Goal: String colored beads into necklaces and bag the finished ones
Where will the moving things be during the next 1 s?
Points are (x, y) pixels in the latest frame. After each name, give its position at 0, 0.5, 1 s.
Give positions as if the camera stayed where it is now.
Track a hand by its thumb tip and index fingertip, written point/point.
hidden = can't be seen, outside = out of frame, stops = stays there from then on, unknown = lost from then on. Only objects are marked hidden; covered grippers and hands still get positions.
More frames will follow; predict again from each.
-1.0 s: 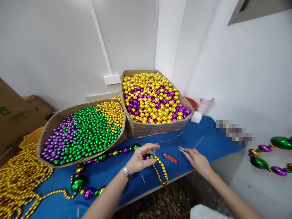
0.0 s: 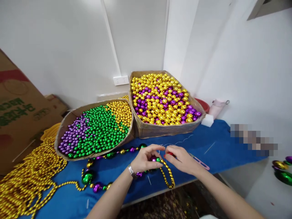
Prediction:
right hand: (165, 153)/(169, 158) (164, 153)/(166, 156) (169, 153)/(169, 152)

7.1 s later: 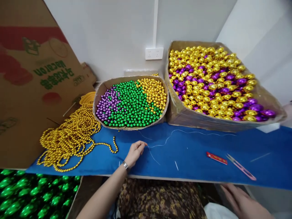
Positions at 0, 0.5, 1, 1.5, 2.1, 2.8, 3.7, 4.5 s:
long gold bead strand: (71, 139) (71, 139) (71, 139) (71, 139) (71, 139) (61, 143) stops
thin white thread: (182, 131) (181, 131) (178, 130) (178, 130) (180, 132) (183, 141) (187, 139) (188, 139)
left hand: (146, 143)/(148, 146) (144, 140)/(146, 143) (136, 136)/(139, 138) (134, 136)/(137, 137) (128, 142)/(127, 136) (147, 151)/(148, 151) (154, 157)/(154, 158) (154, 155)/(157, 156)
right hand: (221, 187)/(218, 182) (153, 157)/(155, 158) (145, 152)/(148, 152) (149, 138)/(149, 139) (149, 139)/(148, 139) (157, 164)/(153, 161) (160, 153)/(158, 153) (158, 155)/(155, 154)

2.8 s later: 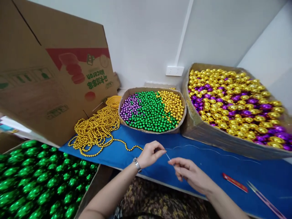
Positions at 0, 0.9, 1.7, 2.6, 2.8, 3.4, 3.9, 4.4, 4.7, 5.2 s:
thin white thread: (201, 148) (205, 148) (205, 148) (206, 148) (207, 150) (204, 148) (203, 147) (203, 148) (203, 148) (207, 148)
left hand: (165, 151)/(165, 152) (171, 157)/(169, 160) (170, 157)/(172, 159) (163, 155)/(164, 159) (163, 158)/(166, 157) (138, 159)/(138, 159) (136, 159)/(137, 160) (132, 160)/(133, 161) (131, 160)/(133, 161) (134, 149)/(136, 150)
right hand: (175, 164)/(169, 161) (177, 156)/(174, 156) (175, 157)/(171, 156) (173, 154)/(170, 151) (172, 157)/(167, 156) (196, 172)/(196, 175) (193, 175)/(194, 180) (192, 177)/(193, 179) (192, 177)/(193, 179) (191, 157)/(193, 161)

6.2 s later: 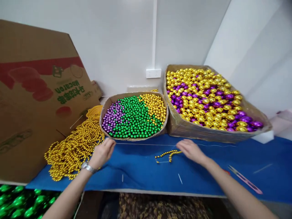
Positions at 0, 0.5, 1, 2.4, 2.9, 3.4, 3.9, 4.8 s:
pink thread snips: (245, 179) (245, 179) (204, 161) (192, 161) outside outside outside (253, 183)
long gold bead strand: (75, 151) (83, 147) stops
short gold bead strand on thread: (168, 155) (216, 146) (216, 148) (216, 148) (215, 153) (209, 155) stops
thin white thread: (146, 144) (162, 147) (164, 152) (180, 155) outside outside (259, 214) (209, 167)
left hand: (113, 145)/(115, 145) (126, 142)/(126, 141) (130, 147)/(132, 147) (154, 154)/(156, 152) (250, 195)/(250, 207) (247, 206)/(246, 211) (255, 210)/(255, 215) (210, 165)/(207, 169)
right hand: (177, 146)/(175, 149) (242, 164)/(245, 161) (206, 164)/(202, 159) (194, 163)/(190, 162) outside outside outside (257, 171)/(256, 166)

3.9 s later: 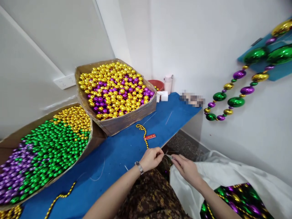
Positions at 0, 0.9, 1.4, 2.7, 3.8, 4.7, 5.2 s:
pink thread snips: (171, 158) (166, 134) stops
long beading needle: (169, 117) (169, 117) (171, 115) (135, 155) (134, 159) (127, 51) (114, 100)
short gold bead strand on thread: (144, 132) (143, 133) (141, 134) (142, 134) (143, 134) (134, 122) (150, 130)
thin white thread: (164, 155) (130, 149) (127, 151) (128, 154) (128, 156) (128, 21) (115, 138)
left hand: (162, 154)/(164, 157) (129, 149)/(131, 151) (125, 152)/(127, 155) (126, 157)/(130, 158) (127, 154)/(130, 156) (96, 121)/(101, 123) (114, 155)/(114, 155)
right hand: (173, 159)/(171, 157) (166, 124)/(165, 121) (166, 124)/(165, 121) (137, 158)/(134, 157) (133, 161)/(131, 162) (108, 54)/(110, 61) (102, 104)/(105, 105)

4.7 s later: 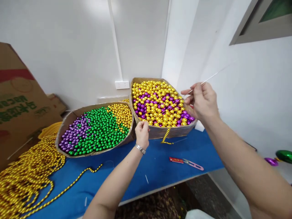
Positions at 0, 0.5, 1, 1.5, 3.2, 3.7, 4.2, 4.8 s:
long beading needle: (203, 83) (168, 112) (141, 145) (132, 145) hidden hidden (142, 141) (131, 139)
short gold bead strand on thread: (166, 136) (178, 152) stops
thin white thread: (224, 69) (164, 143) (145, 169) (141, 163) hidden hidden (143, 154) (138, 155)
small green bead: hidden hidden hidden (119, 135) hidden hidden (145, 147) (135, 143)
left hand: (147, 122)/(148, 125) (142, 157)/(140, 157) (115, 135)/(117, 136) (117, 134)/(120, 133) (148, 119)/(150, 117) (148, 120)/(151, 119) (127, 121)/(128, 116) (120, 132)/(119, 126)
right hand: (195, 84)/(190, 87) (167, 112)/(164, 114) (147, 152)/(143, 150) (141, 152)/(138, 151) unknown

